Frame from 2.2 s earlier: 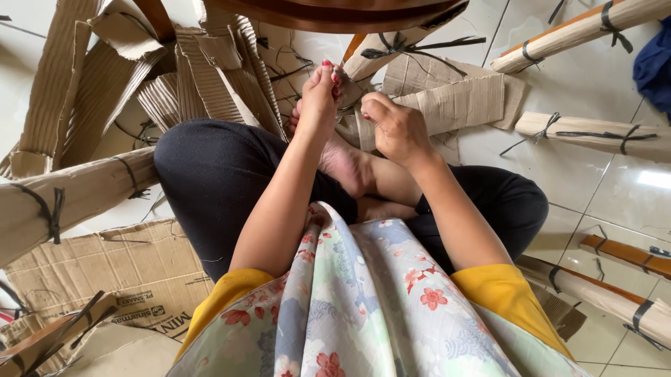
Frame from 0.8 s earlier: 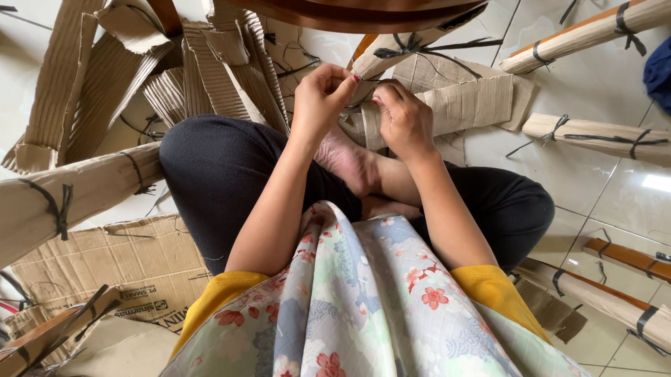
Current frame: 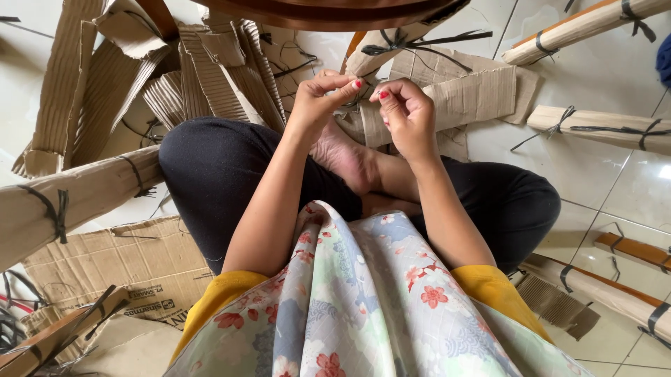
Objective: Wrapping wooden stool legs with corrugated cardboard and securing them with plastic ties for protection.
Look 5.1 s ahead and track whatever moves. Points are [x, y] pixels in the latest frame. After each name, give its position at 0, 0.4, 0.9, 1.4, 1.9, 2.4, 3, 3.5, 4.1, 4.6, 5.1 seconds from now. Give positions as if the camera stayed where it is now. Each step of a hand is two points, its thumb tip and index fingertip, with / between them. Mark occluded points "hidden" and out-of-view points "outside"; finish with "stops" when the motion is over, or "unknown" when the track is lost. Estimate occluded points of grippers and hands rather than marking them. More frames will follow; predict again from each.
short black plastic tie: [366, 90] [357, 96] [358, 102] [360, 86] [359, 86] [356, 87] [356, 86] stops
left hand: [355, 89]/[356, 81] [360, 84]/[355, 76] [359, 88]/[355, 78] [357, 101]/[355, 78] [355, 103]/[358, 84] [354, 95]/[353, 87] [351, 89]/[352, 89] [352, 96]/[355, 94] [351, 92]/[351, 93] stops
right hand: [381, 94]/[379, 97] [343, 119]/[343, 122] [339, 122]/[337, 126] [356, 92]/[362, 87] [360, 96]/[362, 87] [362, 96]/[362, 89] [360, 97]/[357, 96] [363, 89]/[357, 85] [360, 88]/[355, 87] [362, 89]/[358, 83] [362, 89]/[359, 82]

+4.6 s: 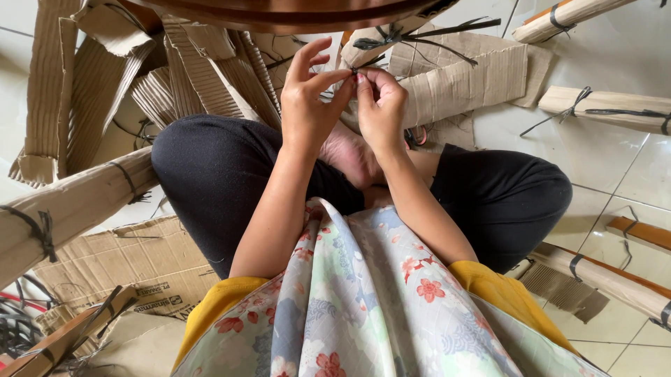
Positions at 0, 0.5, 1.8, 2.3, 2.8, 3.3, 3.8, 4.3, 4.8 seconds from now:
flat corrugated cardboard strip: [461, 87] [461, 87] [461, 87] [481, 74] [454, 56] [454, 56] [454, 56] hidden hidden
left hand: [351, 85]/[352, 75] [352, 83]/[350, 79] [350, 72]/[343, 73] [368, 111]/[369, 101] [352, 153]/[356, 135] [287, 232]/[297, 239] [231, 349]/[236, 348] [229, 348]/[234, 351] [159, 363]/[154, 369]
right hand: [359, 80]/[355, 74] [358, 80]/[355, 73] [386, 75]/[382, 68] [400, 80]/[413, 82] [400, 115]/[410, 104] [299, 201]/[298, 199] [243, 324]/[238, 326] outside outside

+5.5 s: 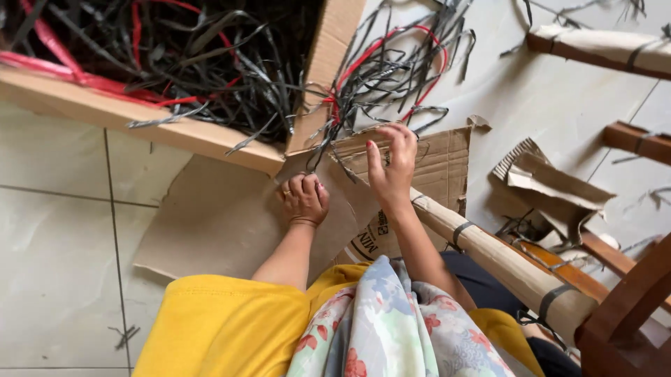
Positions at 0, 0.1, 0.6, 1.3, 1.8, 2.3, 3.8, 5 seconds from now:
bundle of black and red plastic ties: [390, 71] [390, 71] [390, 71] [353, 127] [335, 163] [356, 156] outside outside
left hand: [322, 187]/[315, 183] [321, 190]/[315, 185] [330, 201]/[324, 191] [323, 194]/[312, 191] [331, 196]/[317, 172] [370, 185]/[360, 150] [563, 348]/[577, 342] outside
right hand: [369, 141]/[376, 129] [376, 129]/[396, 115] [358, 83]/[408, 66] [362, 147]/[361, 145] [358, 180]/[352, 174] [378, 159]/[373, 159] outside outside

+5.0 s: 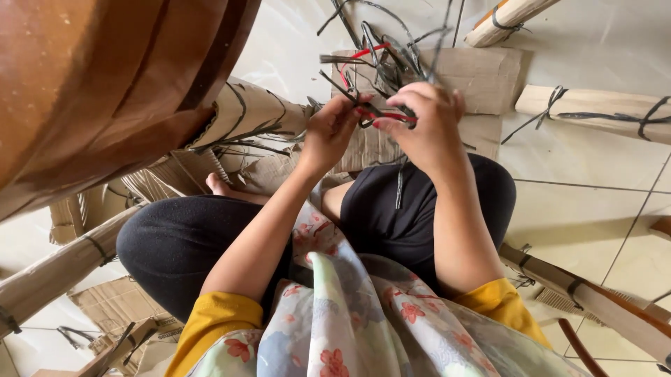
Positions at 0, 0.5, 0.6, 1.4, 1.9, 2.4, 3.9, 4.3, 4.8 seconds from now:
long black plastic tie: [435, 68] [449, 53] [436, 54] [254, 100] [266, 103] [274, 141] [287, 136] [293, 140] [295, 145]
left hand: [358, 113]/[366, 99] [366, 144]/[363, 113] [359, 158]/[358, 121] [209, 118]/[186, 93] [233, 104]/[229, 92] [245, 132]/[254, 145] [282, 154]/[283, 139] [294, 143]/[300, 141] [289, 134]/[293, 135]
right hand: [374, 125]/[388, 105] [432, 73]/[427, 76] [441, 71]/[437, 65] [284, 69]/[286, 74] [295, 87]/[308, 107] [287, 103]/[284, 110] [293, 117]/[284, 111] [301, 134]/[295, 139] [299, 168]/[293, 169]

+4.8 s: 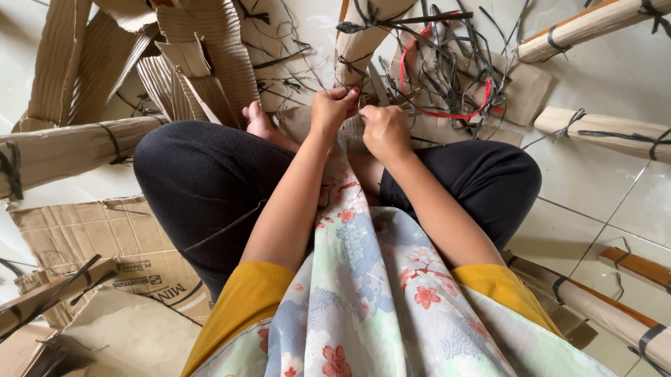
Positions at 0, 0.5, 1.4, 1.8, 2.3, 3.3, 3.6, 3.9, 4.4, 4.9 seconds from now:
long black plastic tie: [362, 99] [363, 95] [359, 91] [360, 92] [351, 92] [355, 82] [353, 79] [354, 85] [349, 89] [349, 91]
left hand: [353, 91]/[352, 94] [358, 92]/[359, 92] [358, 98]/[358, 106] [339, 91]/[346, 98] [318, 71]/[328, 78] [343, 79]/[334, 70] [346, 83]/[339, 82] [347, 86]/[345, 81] [350, 87]/[344, 80] [347, 84]/[338, 78]
right hand: [368, 117]/[361, 118] [370, 95]/[368, 99] [362, 88]/[367, 82] [383, 82]/[385, 80] [368, 101]/[361, 102] [371, 87]/[369, 80] [366, 87]/[363, 81] [358, 91]/[360, 87] [345, 88]/[350, 88] [340, 95]/[350, 93]

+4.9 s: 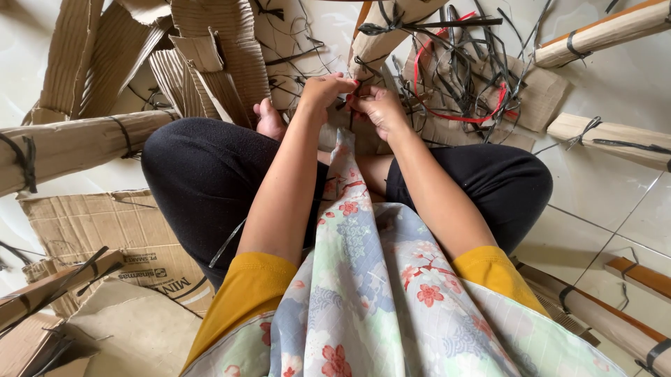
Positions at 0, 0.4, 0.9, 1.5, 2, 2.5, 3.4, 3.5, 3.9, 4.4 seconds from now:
long black plastic tie: [354, 92] [358, 87] [359, 83] stops
left hand: [352, 85]/[343, 78] [358, 87]/[347, 81] [359, 85]/[346, 80] [351, 81]/[347, 84] [352, 83]/[347, 89] [352, 89]/[347, 87] [345, 89]/[347, 88] [347, 90]/[346, 88] [351, 90]/[347, 88] [349, 82]/[352, 92]
right hand: [345, 96]/[355, 95] [359, 91]/[363, 89] [360, 90]/[361, 86] [364, 87]/[363, 83] [365, 83]/[368, 80] [366, 88]/[379, 73] [369, 88]/[377, 76] [372, 90]/[375, 77] [364, 86]/[370, 83] [372, 88]/[371, 85]

